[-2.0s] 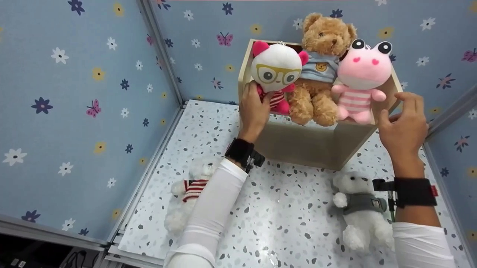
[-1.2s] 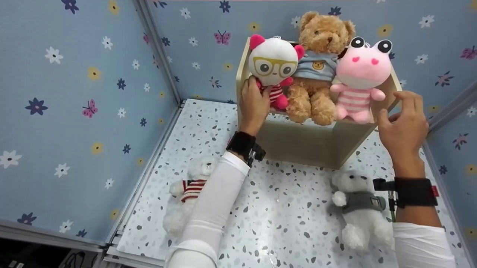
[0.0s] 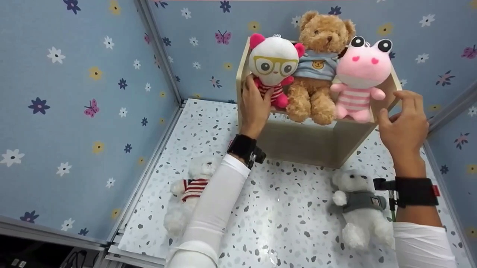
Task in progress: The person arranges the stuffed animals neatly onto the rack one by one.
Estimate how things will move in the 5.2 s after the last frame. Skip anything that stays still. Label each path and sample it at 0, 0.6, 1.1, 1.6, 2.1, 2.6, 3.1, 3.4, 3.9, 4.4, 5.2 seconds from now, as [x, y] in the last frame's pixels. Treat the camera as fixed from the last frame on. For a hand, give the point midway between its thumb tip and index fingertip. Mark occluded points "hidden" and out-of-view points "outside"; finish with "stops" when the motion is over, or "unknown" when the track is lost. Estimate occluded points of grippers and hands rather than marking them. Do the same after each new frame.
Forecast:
left hand: [258, 78] [258, 84] [256, 93] [256, 109] [261, 150] [263, 190] [261, 203] [261, 204] [260, 204] [258, 202] [224, 180]
right hand: [384, 97] [383, 97] [383, 97] [383, 97] [382, 98] [379, 100] [373, 110] [360, 125] [305, 175] [272, 206] [247, 216]

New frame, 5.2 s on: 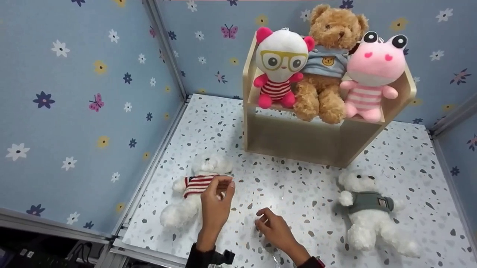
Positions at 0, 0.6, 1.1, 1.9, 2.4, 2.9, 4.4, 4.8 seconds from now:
white teddy bear in red striped sweater: [200, 185] [200, 185] [200, 185] [200, 185] [206, 188] [206, 190] [210, 194] [212, 192]
left hand: [229, 178] [181, 182] [173, 186] [190, 196] [196, 199] [194, 202] [196, 200] [198, 198]
right hand: [250, 214] [241, 212] [236, 211] [225, 202] [221, 204] [220, 212] [220, 221] [222, 218]

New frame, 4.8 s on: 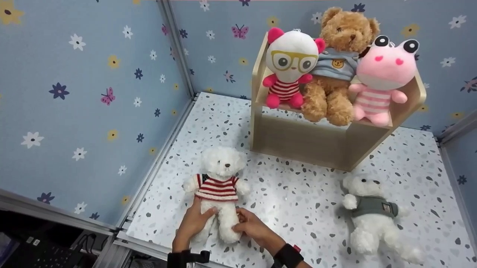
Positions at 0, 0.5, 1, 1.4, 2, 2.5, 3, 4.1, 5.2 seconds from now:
white teddy bear in red striped sweater: [217, 188] [221, 187] [225, 186] [234, 186] [246, 190] [256, 191] [264, 191] [271, 179] [270, 172]
left hand: [202, 195] [206, 193] [208, 191] [216, 190] [226, 191] [238, 193] [251, 193] [265, 182] [263, 178]
right hand: [225, 216] [229, 215] [230, 209] [238, 200] [248, 198] [260, 198] [271, 199] [283, 192] [336, 163]

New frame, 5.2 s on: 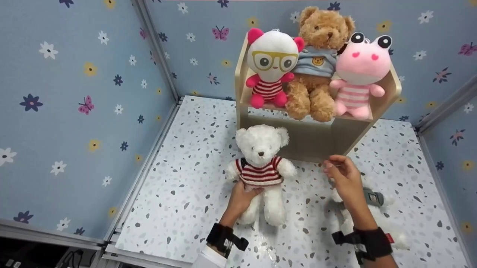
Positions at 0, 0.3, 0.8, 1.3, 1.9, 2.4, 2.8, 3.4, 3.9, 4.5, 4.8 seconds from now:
white teddy bear in red striped sweater: [259, 172] [259, 170] [260, 167] [261, 163] [262, 160] [262, 153] [262, 148] [263, 140] [264, 137] [269, 133] [269, 129]
left hand: [253, 178] [253, 176] [253, 171] [253, 169] [254, 164] [254, 157] [254, 151] [253, 144] [253, 139] [259, 137] [258, 132]
right hand: [323, 158] [341, 142] [380, 109] [383, 93] stops

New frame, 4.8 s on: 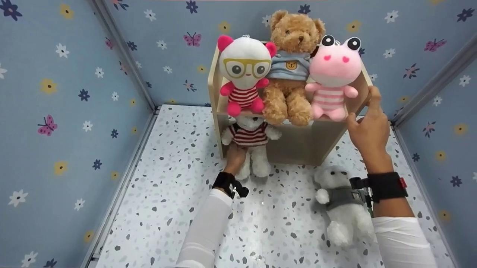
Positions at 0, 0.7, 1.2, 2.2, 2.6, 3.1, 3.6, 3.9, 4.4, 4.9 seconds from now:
left hand: [239, 138] [237, 134] [238, 135] [239, 136] [236, 139] [233, 147] [229, 166] [237, 182] [258, 199] [266, 208]
right hand: [355, 96] [355, 97] [355, 97] [354, 97] [354, 98] [354, 98] [354, 98] [353, 98] [353, 106] [314, 159]

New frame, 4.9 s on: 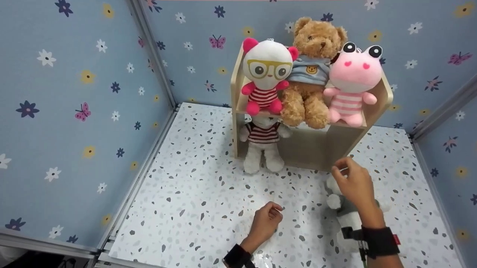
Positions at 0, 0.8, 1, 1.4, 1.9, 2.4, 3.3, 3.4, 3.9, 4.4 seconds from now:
white teddy bear in gray-green shirt: [347, 205] [347, 205] [347, 205] [347, 205] [347, 205] [347, 205] [357, 205] stops
left hand: [277, 208] [293, 214] [297, 213] [306, 215] [313, 212] [319, 212] [334, 221] [335, 221] [339, 223] [338, 228]
right hand: [329, 163] [316, 210] [322, 210] [346, 207] [374, 211] [381, 218] [374, 228] [373, 228] [369, 236] [366, 237]

